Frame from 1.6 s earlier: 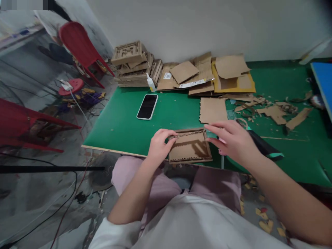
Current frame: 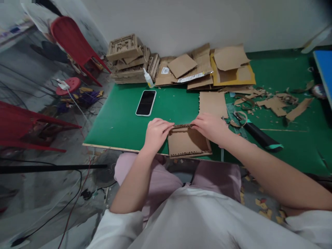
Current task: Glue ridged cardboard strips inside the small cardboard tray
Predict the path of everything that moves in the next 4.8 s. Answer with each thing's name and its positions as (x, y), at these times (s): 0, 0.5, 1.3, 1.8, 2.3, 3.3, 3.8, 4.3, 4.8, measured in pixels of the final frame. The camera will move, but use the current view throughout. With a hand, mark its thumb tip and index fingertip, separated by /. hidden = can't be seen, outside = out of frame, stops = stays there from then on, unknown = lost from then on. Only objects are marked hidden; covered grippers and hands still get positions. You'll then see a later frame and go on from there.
ridged cardboard strip: (182, 127) (183, 127) (184, 127) (184, 127) (184, 126) (192, 125) (191, 125) (183, 127) (184, 128)
left hand: (173, 126)/(175, 124) (173, 127)/(173, 126) (173, 128)/(174, 127) (173, 128)/(174, 127) (174, 128)/(174, 129) (192, 138)/(192, 123) (190, 135)/(191, 122) (175, 131)/(176, 122) (177, 130)/(179, 127)
right hand: (193, 126)/(193, 125) (195, 124)/(195, 125) (196, 125)/(196, 125) (196, 125)/(197, 126) (197, 125)/(198, 126) (202, 124)/(201, 125) (202, 124)/(202, 126) (194, 127)/(195, 127) (193, 127)/(194, 127)

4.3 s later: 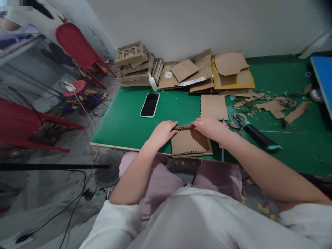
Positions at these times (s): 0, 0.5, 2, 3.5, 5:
small cardboard tray: (191, 141) (192, 142) (192, 144) (202, 151) (189, 135)
ridged cardboard strip: (185, 128) (186, 129) (191, 129) (193, 133) hidden
left hand: (178, 131)/(179, 123) (179, 131)/(181, 128) (186, 132)/(183, 129) (182, 137)/(184, 129) (184, 132)/(183, 119)
right hand: (196, 128)/(196, 128) (195, 128)/(196, 128) (199, 129)/(198, 126) (209, 130)/(201, 127) (193, 128)/(187, 118)

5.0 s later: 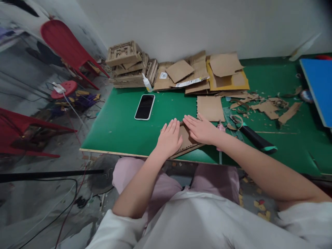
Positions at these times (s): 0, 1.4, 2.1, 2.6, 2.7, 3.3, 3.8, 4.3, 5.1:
pink hot glue gun: (220, 138) (220, 138) (223, 141) (223, 141) (223, 141) (239, 140) (271, 141) (248, 129) (246, 130)
small cardboard tray: (186, 138) (182, 138) (179, 135) (178, 138) (176, 139) (183, 136) (185, 136) (192, 136) (194, 137)
ridged cardboard strip: (188, 148) (188, 148) (188, 148) (188, 148) (188, 148) (188, 148) (188, 148) (184, 122) (186, 123)
left hand: (181, 135)/(179, 122) (185, 154)/(187, 147) (165, 144)/(173, 142) (164, 129)/(167, 131) (167, 129)/(168, 130) (168, 130)/(165, 116) (171, 131)/(173, 125) (178, 129)/(176, 127) (180, 128)/(177, 129)
right hand: (190, 131)/(183, 120) (197, 147)/(190, 147) (227, 145)/(223, 133) (229, 148)/(228, 138) (229, 148)/(229, 140) (238, 151)/(238, 140) (241, 145)/(245, 139) (227, 139)/(226, 133) (225, 140)/(224, 134)

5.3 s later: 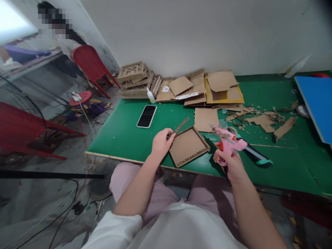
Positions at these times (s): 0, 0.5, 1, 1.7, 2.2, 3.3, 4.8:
pink hot glue gun: (231, 142) (230, 142) (221, 144) (185, 152) (178, 150) (176, 147) (190, 140)
small cardboard tray: (188, 147) (188, 147) (188, 147) (180, 149) stops
ridged cardboard strip: (179, 127) (160, 130) stops
left hand: (174, 134)/(172, 134) (164, 144)/(161, 139) (163, 147)/(161, 140) (159, 150)/(162, 144) (159, 150)/(161, 144) (160, 151)/(160, 142) (160, 151)/(162, 144)
right hand: (216, 150)/(216, 144) (216, 147)/(217, 143) (209, 152)/(210, 142) (184, 165)/(183, 158) (178, 162)/(173, 153) (176, 156)/(170, 148) (187, 149)/(191, 156)

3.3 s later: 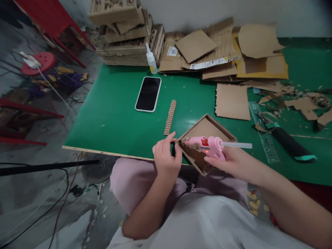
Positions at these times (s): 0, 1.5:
pink hot glue gun: (207, 145) (223, 132)
right hand: (207, 157)/(194, 143) (219, 145)/(219, 152)

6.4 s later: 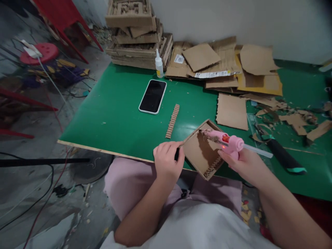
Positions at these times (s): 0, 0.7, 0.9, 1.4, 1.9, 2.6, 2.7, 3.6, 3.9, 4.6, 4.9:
pink hot glue gun: (226, 142) (218, 151) (216, 153) (211, 157) (209, 158) (209, 152) (209, 152) (214, 150) (220, 147) (224, 142) (223, 143)
right hand: (220, 151)/(218, 150) (213, 161)/(211, 162) (212, 162)/(211, 163) (207, 168)/(202, 162) (207, 168)/(201, 163) (208, 165)/(199, 157) (208, 164)/(199, 158) (211, 161)/(204, 157) (215, 158)/(208, 154) (218, 153)/(212, 146) (218, 154)/(211, 148)

